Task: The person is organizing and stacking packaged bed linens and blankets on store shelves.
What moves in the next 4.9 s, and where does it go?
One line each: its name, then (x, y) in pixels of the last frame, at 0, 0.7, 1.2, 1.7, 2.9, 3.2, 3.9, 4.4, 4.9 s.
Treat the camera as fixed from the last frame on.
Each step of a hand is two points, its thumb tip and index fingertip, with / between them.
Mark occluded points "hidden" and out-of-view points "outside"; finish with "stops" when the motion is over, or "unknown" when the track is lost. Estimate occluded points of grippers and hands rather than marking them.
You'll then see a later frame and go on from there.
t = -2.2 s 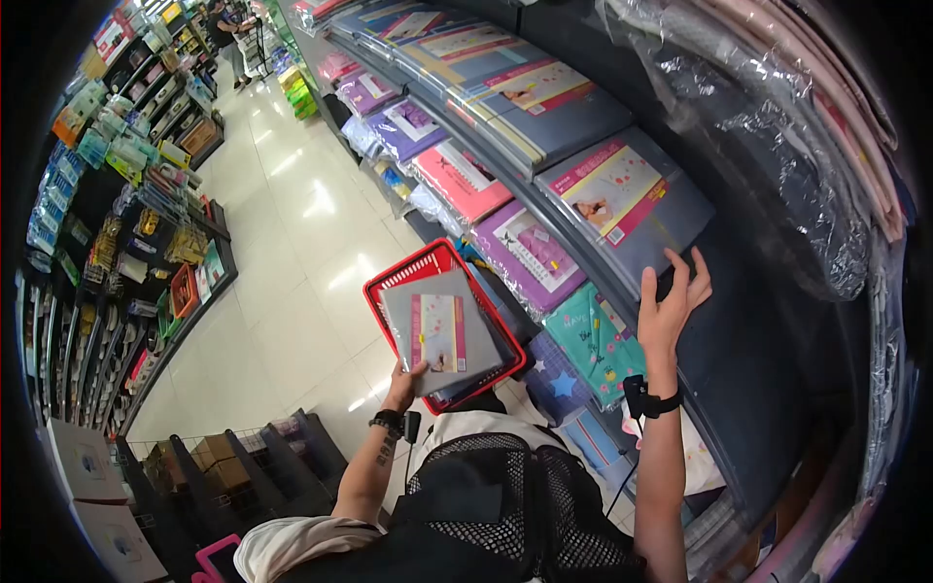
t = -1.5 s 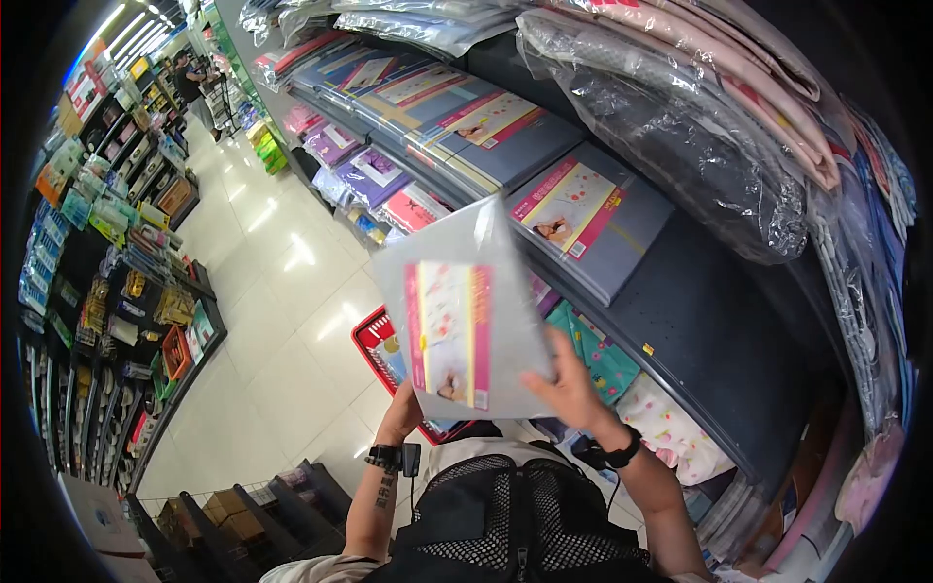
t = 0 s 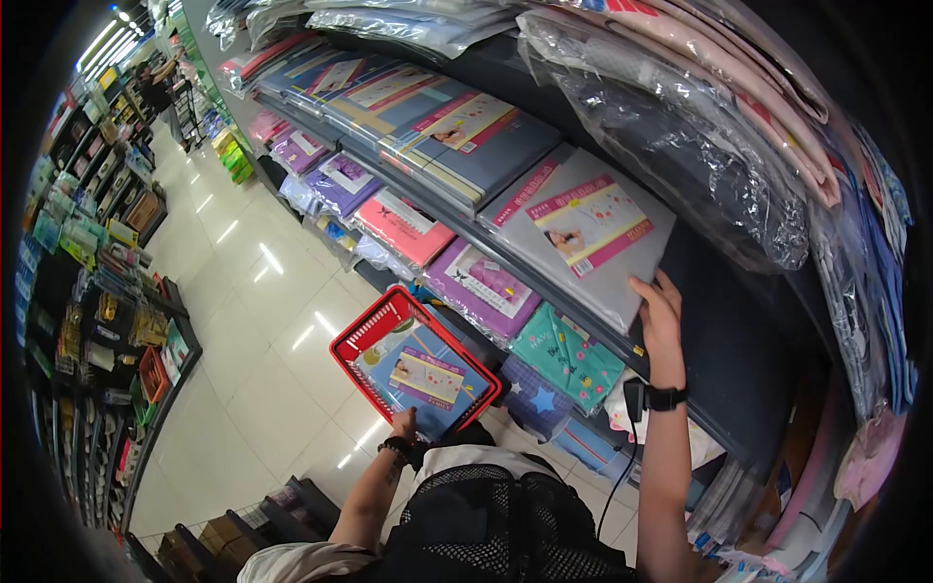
light grey packaged bed sheet: (580, 233) (496, 396) (480, 403) (441, 400) (444, 383) (441, 380) (536, 298) (574, 249) (578, 215)
slate blue-grey packaged bed sheet: (522, 192) (522, 192) (522, 192) (592, 267) (567, 254) (564, 250) (552, 183) hidden hidden
light blue packaged sheet with orange stripes: (423, 379) (401, 380) stops
left hand: (419, 414)/(416, 407) (424, 430)/(427, 397) (413, 429)/(417, 399) (388, 438)/(392, 401) (397, 423)/(404, 388) (396, 419)/(403, 389) (459, 352)/(472, 330) (568, 331)/(563, 306) (550, 293)/(533, 243)
right hand: (633, 281)/(641, 262) (574, 411)/(566, 382) (590, 310)/(595, 254) (600, 348)/(598, 303) (610, 351)/(635, 299) (569, 356)/(593, 303) (608, 321)/(614, 291) (616, 333)/(645, 299) (582, 310)/(629, 255)

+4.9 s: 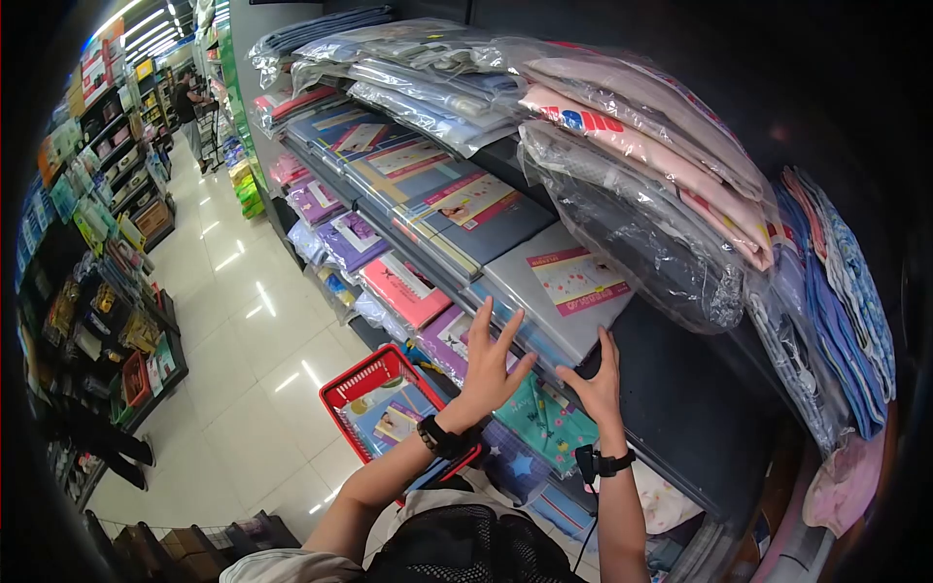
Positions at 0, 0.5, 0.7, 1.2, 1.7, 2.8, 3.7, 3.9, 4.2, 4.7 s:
light blue packaged sheet with orange stripes: (394, 420) (394, 420) (394, 420) (394, 420) (407, 428) (407, 432) (407, 430) (434, 462) (442, 468) (428, 469)
left hand: (530, 356)/(518, 312) (526, 356)/(534, 327) (528, 353)/(536, 323) (533, 345)/(535, 319) (422, 427)/(401, 416) (398, 452)/(395, 454) (389, 450)/(388, 430) (407, 469)/(411, 453) (419, 477)/(423, 462) (407, 473)/(411, 459)
right hand: (558, 373)/(603, 327) (568, 372)/(590, 343) (566, 377)/(590, 344) (561, 373)/(589, 340) (592, 358)/(605, 339) (596, 358)/(601, 343) (481, 438)/(477, 409) (469, 466)/(456, 437) (474, 474)/(472, 464) (467, 476)/(459, 462)

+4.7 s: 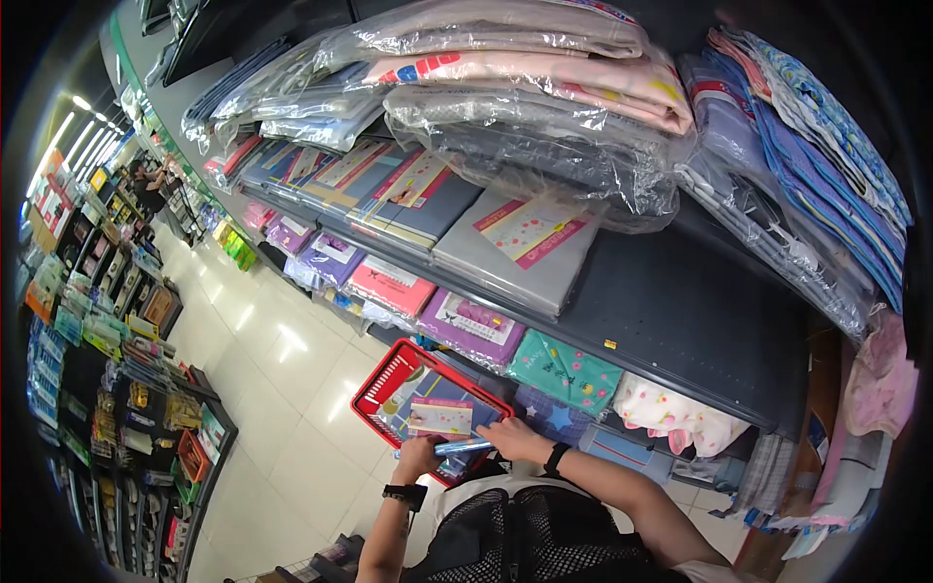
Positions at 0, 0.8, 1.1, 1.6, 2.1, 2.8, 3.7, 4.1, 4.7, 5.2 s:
light blue packaged sheet with orange stripes: (456, 447) (467, 447) (458, 452) (458, 453) (459, 454) (449, 452) (657, 301) (639, 297) stops
left hand: (443, 457)/(443, 442) (457, 454)/(458, 435) (501, 520)/(498, 508) outside outside outside (460, 465)/(454, 458) (463, 487)/(447, 473) (468, 494)/(456, 485) (460, 480)/(446, 471)
right hand: (498, 444)/(486, 433) (496, 452)/(488, 437) (508, 457)/(499, 441) (504, 458)/(495, 442) (504, 462)/(495, 446) (503, 459)/(494, 441) (702, 353)/(712, 328) (664, 368)/(695, 314) (658, 372)/(678, 314) (665, 356)/(675, 316)

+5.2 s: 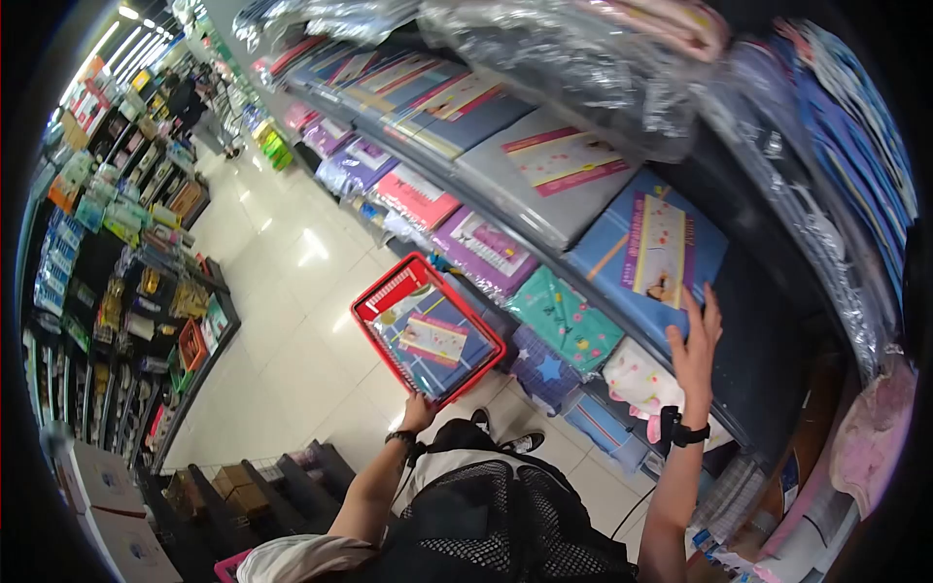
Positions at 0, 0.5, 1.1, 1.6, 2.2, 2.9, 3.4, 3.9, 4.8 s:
left hand: (436, 405)/(425, 393) (438, 383)/(428, 380) (433, 379)/(432, 376) (438, 368)/(431, 378) (430, 375)/(426, 373) (425, 378)/(419, 374) (427, 383)/(412, 375) (434, 380)/(421, 373) (430, 378)/(424, 375)
right hand: (665, 327)/(686, 289) (681, 316)/(686, 292) (682, 314)/(687, 292) stops

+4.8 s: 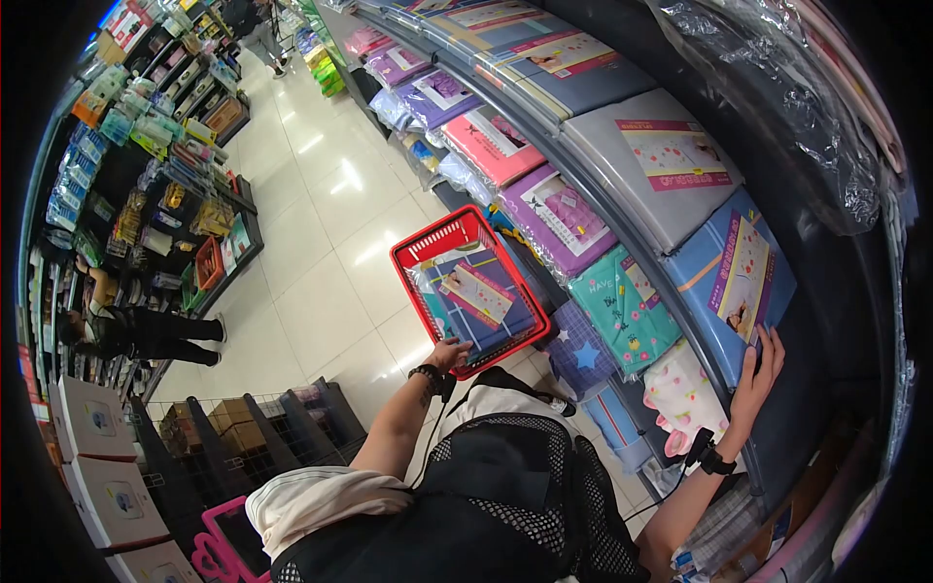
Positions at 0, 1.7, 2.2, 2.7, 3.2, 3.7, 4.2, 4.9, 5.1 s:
navy plaid packaged bed sheet: (477, 296) (476, 297) (478, 297) (479, 296) (463, 283) (470, 279) (502, 371) (762, 310) (746, 293)
left hand: (467, 343)/(458, 337) (467, 356)/(464, 341) (471, 358)/(468, 342) (475, 353)/(468, 344) (450, 328)/(450, 324) (419, 340)/(421, 320) (455, 370)/(468, 351) (448, 373)/(447, 354) (449, 372)/(448, 350)
right hand: (756, 347)/(763, 327) (755, 348)/(763, 328) (754, 347)/(763, 328) (754, 348)/(763, 329) (757, 349)/(765, 330) (567, 384)/(577, 337) (564, 400)/(567, 380) (771, 425)/(786, 397) (766, 395)/(782, 377)

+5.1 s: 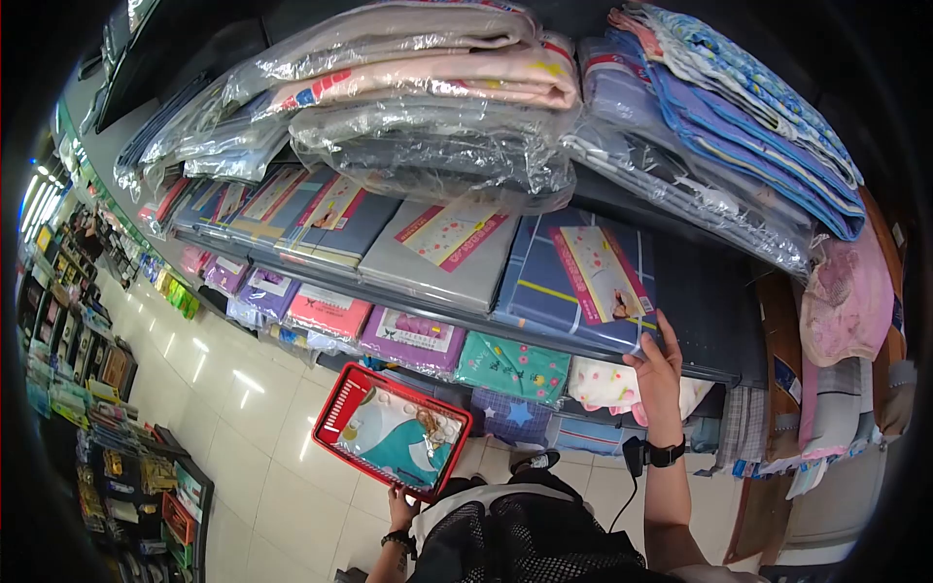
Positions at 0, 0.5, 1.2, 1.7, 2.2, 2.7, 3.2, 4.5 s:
left hand: (422, 501)/(409, 485) (414, 496)/(402, 484) (423, 496)/(389, 480) stops
right hand: (649, 335)/(656, 308) (634, 330)/(647, 300) (602, 351)/(620, 297) (603, 345)/(619, 300) (602, 345)/(618, 301) (667, 311)/(665, 298) stops

